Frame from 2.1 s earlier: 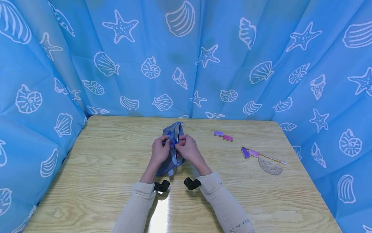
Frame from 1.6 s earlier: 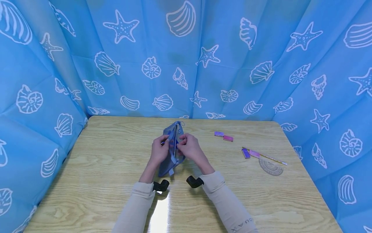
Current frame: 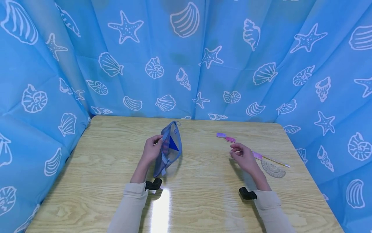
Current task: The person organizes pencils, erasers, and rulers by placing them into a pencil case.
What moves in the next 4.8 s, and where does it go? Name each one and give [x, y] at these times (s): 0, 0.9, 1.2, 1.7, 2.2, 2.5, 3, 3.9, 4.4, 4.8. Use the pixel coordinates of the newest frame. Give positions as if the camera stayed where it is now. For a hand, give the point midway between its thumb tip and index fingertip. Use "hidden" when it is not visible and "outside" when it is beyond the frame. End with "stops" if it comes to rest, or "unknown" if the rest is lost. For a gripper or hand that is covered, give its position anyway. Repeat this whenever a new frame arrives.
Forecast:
light pink eraser: [257, 156] hidden hidden [255, 156] [257, 156] [256, 156] [255, 157] [254, 155] [247, 154] [239, 154]
right hand: [232, 148] [247, 153] [251, 154] [254, 154] [259, 154] [257, 154] [256, 156] [254, 154] [247, 153] [238, 152]

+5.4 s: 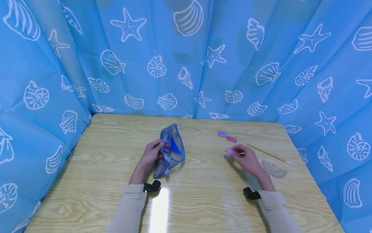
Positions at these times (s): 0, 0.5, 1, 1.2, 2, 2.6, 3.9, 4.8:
light pink eraser: [230, 151] [221, 150] [211, 151] [207, 150] [192, 148] [179, 146] hidden [169, 151]
right hand: [231, 150] [222, 150] [213, 151] [209, 150] [194, 148] [182, 147] [177, 150] [215, 147]

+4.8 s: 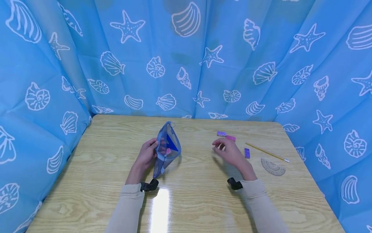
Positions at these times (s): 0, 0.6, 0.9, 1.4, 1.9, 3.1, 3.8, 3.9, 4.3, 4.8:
dark purple eraser: [247, 153] [247, 152] [247, 152] [247, 151] [245, 152] [240, 148] [225, 145] [222, 145] [212, 145] [198, 144]
right hand: [214, 146] [244, 148] [248, 151] [248, 150] [246, 152] [240, 148] [225, 144] [222, 145] [212, 145] [198, 146]

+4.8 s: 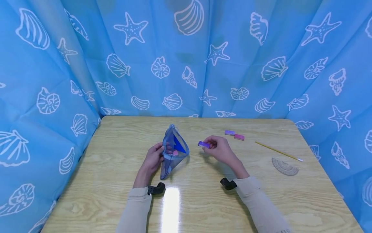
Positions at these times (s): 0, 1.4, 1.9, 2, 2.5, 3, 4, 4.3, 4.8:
dark purple eraser: [204, 144] [182, 142] [179, 142] hidden hidden hidden hidden hidden hidden
right hand: [205, 146] [185, 143] [181, 142] [180, 141] [188, 140] [207, 141] [234, 142] [239, 139] [243, 137]

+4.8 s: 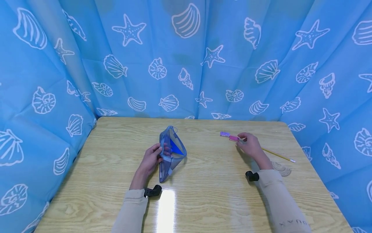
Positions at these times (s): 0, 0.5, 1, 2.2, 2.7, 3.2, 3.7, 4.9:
bright pink eraser: [234, 138] [235, 139] [234, 139] [232, 138] [226, 139] [216, 142] [201, 143] [179, 145]
right hand: [238, 138] [236, 137] [235, 139] [232, 138] [227, 139] [218, 142] [203, 144] [182, 146]

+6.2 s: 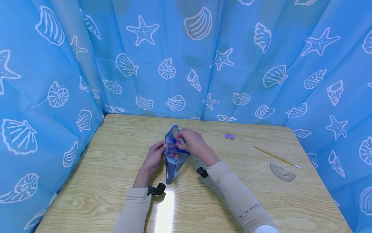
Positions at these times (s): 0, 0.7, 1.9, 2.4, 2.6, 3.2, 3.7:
right hand: [181, 141] [195, 143] [228, 143] [234, 141] [235, 140] stops

